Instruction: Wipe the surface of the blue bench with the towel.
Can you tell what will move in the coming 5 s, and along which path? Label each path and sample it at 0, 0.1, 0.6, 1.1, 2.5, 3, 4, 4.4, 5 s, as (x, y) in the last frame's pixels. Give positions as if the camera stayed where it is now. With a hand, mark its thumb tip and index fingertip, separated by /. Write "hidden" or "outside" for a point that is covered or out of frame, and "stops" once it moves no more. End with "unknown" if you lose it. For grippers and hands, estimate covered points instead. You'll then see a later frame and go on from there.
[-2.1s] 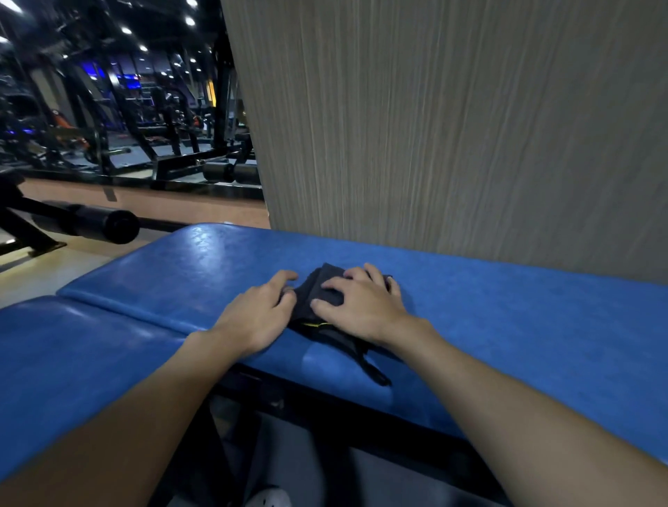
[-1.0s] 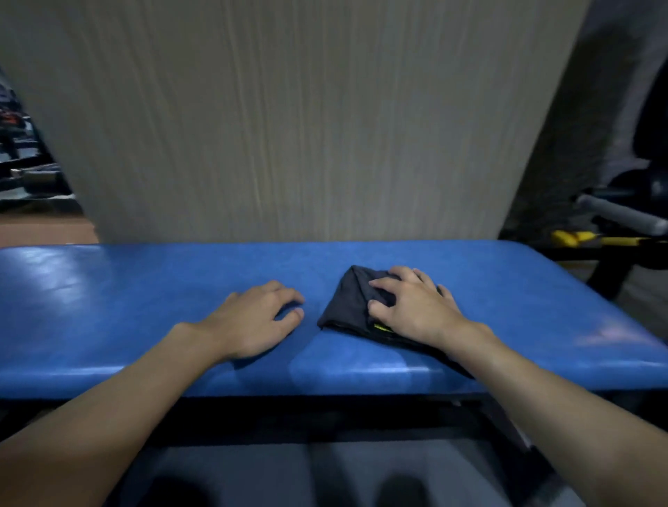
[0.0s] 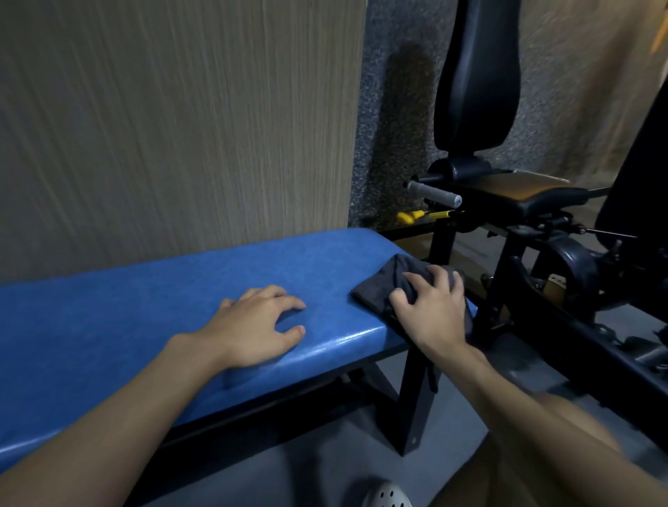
dark gray and yellow towel: (412, 297) (404, 298) (368, 313) (317, 331) (159, 378) (65, 393) outside outside outside
left hand: (306, 327)/(304, 303) (297, 330)/(295, 304) (269, 343)/(267, 314) (208, 358)/(217, 324) (199, 352)/(187, 291) (132, 359)/(116, 315) outside outside outside
right hand: (400, 287)/(406, 271) (390, 291)/(395, 275) (353, 308)/(352, 289) (309, 323)/(317, 296) (240, 307)/(249, 337) (202, 323)/(211, 339) outside outside outside

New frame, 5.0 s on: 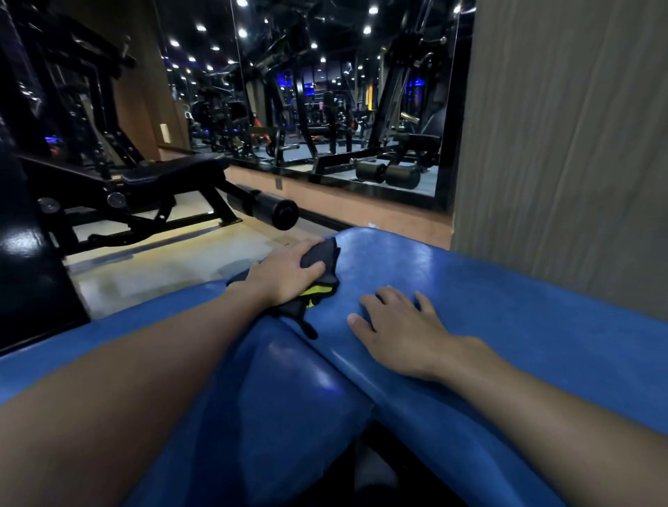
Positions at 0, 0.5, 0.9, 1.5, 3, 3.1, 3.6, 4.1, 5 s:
dark gray and yellow towel: (294, 279) (302, 288) (293, 290) (296, 291) (449, 418) (479, 455) (504, 468) (511, 485) outside
left hand: (324, 261)/(323, 236) (322, 271)/(329, 244) (244, 316)/(247, 291) (250, 320)/(242, 282) (341, 351)/(364, 337) (359, 364)/(377, 335) (372, 384)/(401, 355) (385, 414)/(415, 357) outside/(540, 427)
right hand: (352, 312)/(363, 317) (354, 269)/(361, 262) (253, 289)/(268, 268) (264, 296)/(266, 267) (391, 418)/(386, 345) (409, 452)/(405, 362) outside/(430, 404) outside/(438, 407) outside

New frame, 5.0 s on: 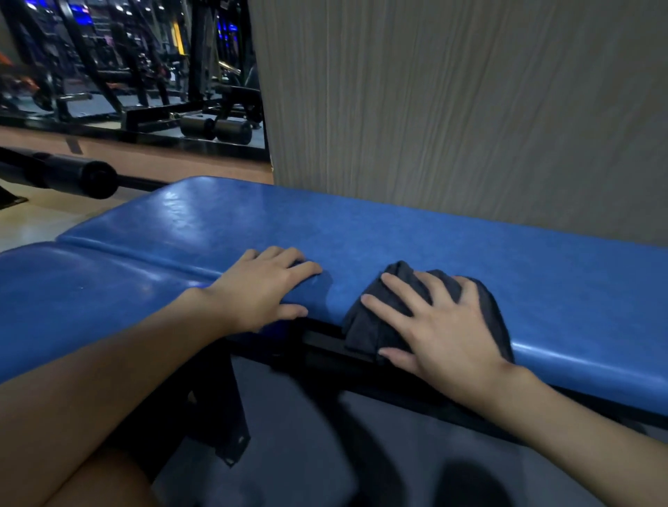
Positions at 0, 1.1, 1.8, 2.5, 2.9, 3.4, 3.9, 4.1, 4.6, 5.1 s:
dark gray and yellow towel: (426, 319) (605, 368) outside outside outside outside outside outside outside outside
left hand: (308, 307)/(320, 262) (429, 339)/(448, 286) (511, 361)/(525, 309) (651, 372)/(604, 324) outside/(656, 326) outside outside outside outside outside
right hand: (386, 357)/(374, 297) (547, 398)/(538, 331) (602, 408)/(602, 342) outside outside outside outside outside outside outside

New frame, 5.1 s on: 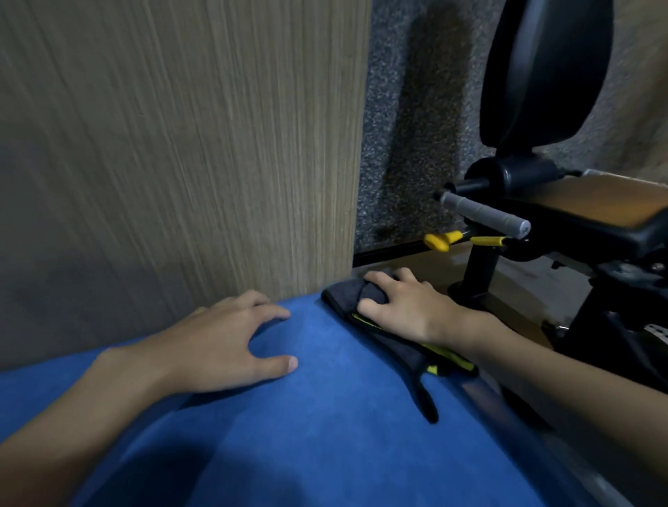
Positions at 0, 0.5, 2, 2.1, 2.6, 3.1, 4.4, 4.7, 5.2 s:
dark gray and yellow towel: (395, 326) (363, 342) (274, 351) (286, 348) (280, 346) (279, 346) (148, 381) (43, 414) outside
left hand: (298, 360)/(293, 311) (276, 365)/(271, 310) (172, 411)/(173, 328) (160, 415)/(168, 329) (193, 407)/(180, 310) (309, 336)/(286, 297) (219, 353)/(185, 315) (105, 383)/(99, 340) (26, 397)/(26, 356)
right hand: (354, 300)/(361, 273) (318, 338)/(323, 300) (202, 339)/(218, 312) (231, 327)/(237, 304) (282, 302)/(277, 282) (339, 309)/(337, 282) (233, 350)/(242, 339) (132, 392)/(157, 353) (2, 425)/(58, 380)

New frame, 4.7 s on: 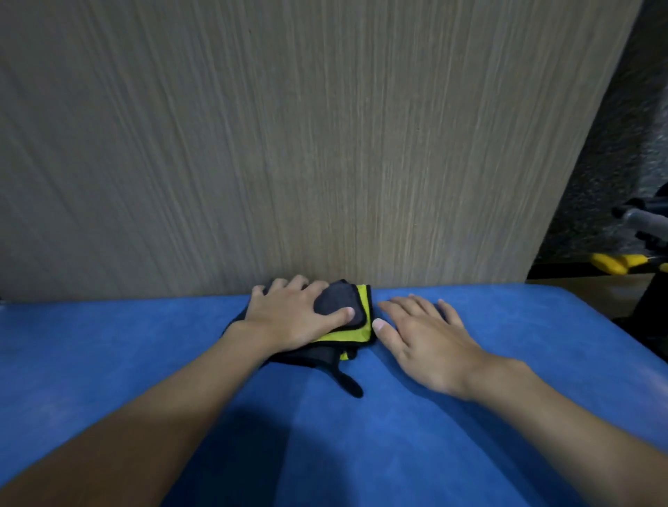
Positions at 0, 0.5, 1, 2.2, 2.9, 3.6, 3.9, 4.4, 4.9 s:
dark gray and yellow towel: (308, 323) (256, 323) (187, 326) (72, 331) outside outside outside outside outside
left hand: (355, 311)/(329, 286) (305, 309)/(287, 287) (229, 308)/(223, 287) (101, 307)/(112, 290) (17, 315)/(27, 289) outside outside outside outside
right hand: (377, 320)/(376, 301) (305, 319)/(315, 305) (213, 333)/(242, 302) (131, 332)/(167, 321) outside/(22, 337) outside outside outside outside

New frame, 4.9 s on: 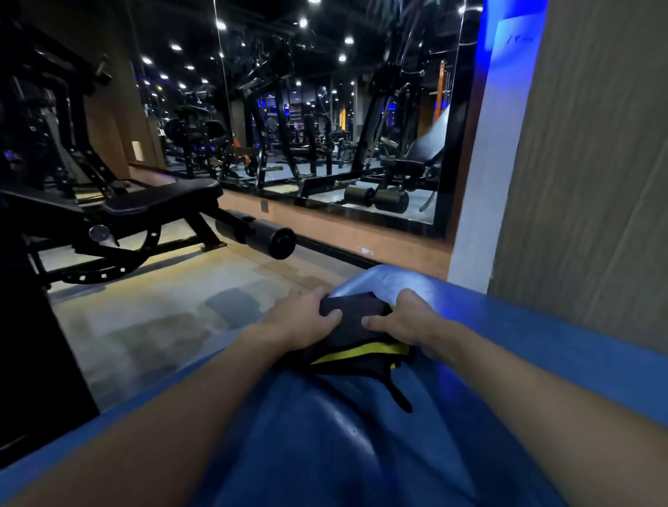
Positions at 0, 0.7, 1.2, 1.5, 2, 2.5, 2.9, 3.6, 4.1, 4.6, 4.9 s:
dark gray and yellow towel: (350, 335) (408, 341) (396, 489) outside outside outside outside (316, 495) (334, 486) (329, 469) (272, 406)
left hand: (344, 312)/(332, 298) (378, 300)/(353, 262) (295, 399)/(289, 379) (268, 456)/(287, 412) outside/(216, 460) outside/(215, 496) outside/(207, 485) outside outside outside/(195, 498) outside/(201, 491)
right hand: (363, 319)/(390, 316) (444, 310)/(442, 275) (416, 432)/(414, 375) outside/(333, 435) outside/(293, 495) outside/(357, 464) outside/(324, 450) outside/(254, 487) outside/(273, 440) outside/(276, 418) (235, 431)/(229, 371)

